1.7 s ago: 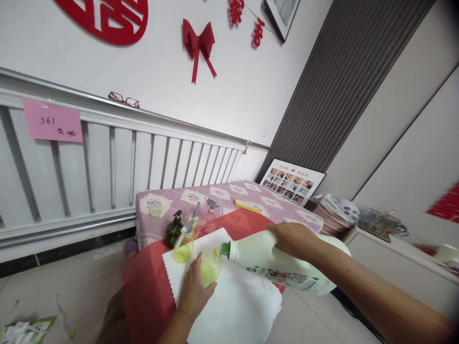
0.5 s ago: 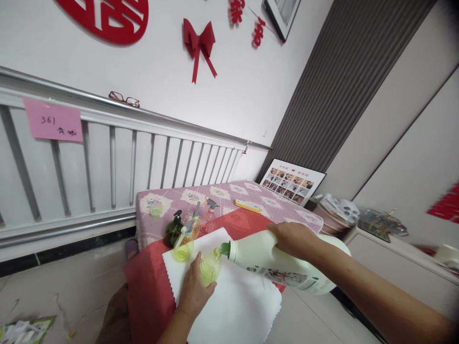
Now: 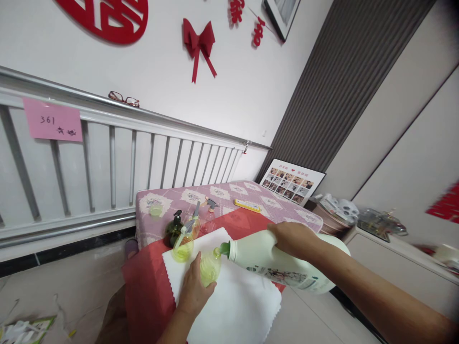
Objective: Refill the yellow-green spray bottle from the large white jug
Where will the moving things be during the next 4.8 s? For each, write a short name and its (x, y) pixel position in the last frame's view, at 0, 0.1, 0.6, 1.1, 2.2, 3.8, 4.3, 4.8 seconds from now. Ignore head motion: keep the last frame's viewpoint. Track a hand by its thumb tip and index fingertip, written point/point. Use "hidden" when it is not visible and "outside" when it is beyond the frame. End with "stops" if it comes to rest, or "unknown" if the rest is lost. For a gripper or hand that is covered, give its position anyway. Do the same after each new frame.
large white jug with green spout: (282, 261) (282, 261) (282, 261) (282, 261) (279, 262) (235, 238) stops
yellow-green ribbed spray bottle: (209, 268) (209, 268) (209, 268) (210, 267) (209, 269) hidden (202, 276) (215, 291)
gray trigger spray head with tube: hidden hidden hidden hidden hidden (257, 255) (293, 260) (278, 259)
right hand: (282, 241)/(273, 238) (283, 241)/(273, 238) (282, 240)/(273, 238) (282, 241)/(272, 237) (283, 241)/(275, 237) (260, 257)/(263, 261) (286, 260)/(279, 266) unknown

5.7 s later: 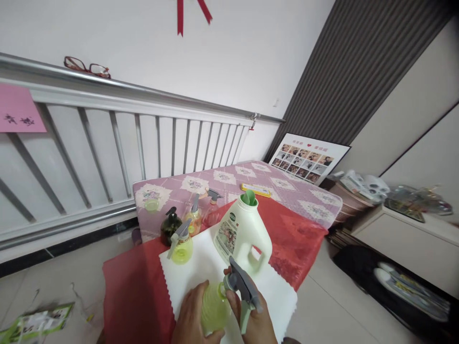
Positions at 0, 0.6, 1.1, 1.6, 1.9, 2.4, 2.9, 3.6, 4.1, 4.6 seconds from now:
gray trigger spray head with tube: (242, 286) (238, 299) (239, 297) (234, 298) (230, 296) (235, 294) (231, 301) (224, 295) (225, 289) (228, 287)
right hand: (229, 287)/(223, 271) (226, 298)/(217, 278) (226, 300)/(218, 286) (225, 304)/(221, 292) (224, 300)/(223, 289) (224, 301)/(217, 286) (224, 311)/(221, 294) (224, 308)/(218, 285) (226, 317)/(220, 277) (225, 313)/(218, 287)

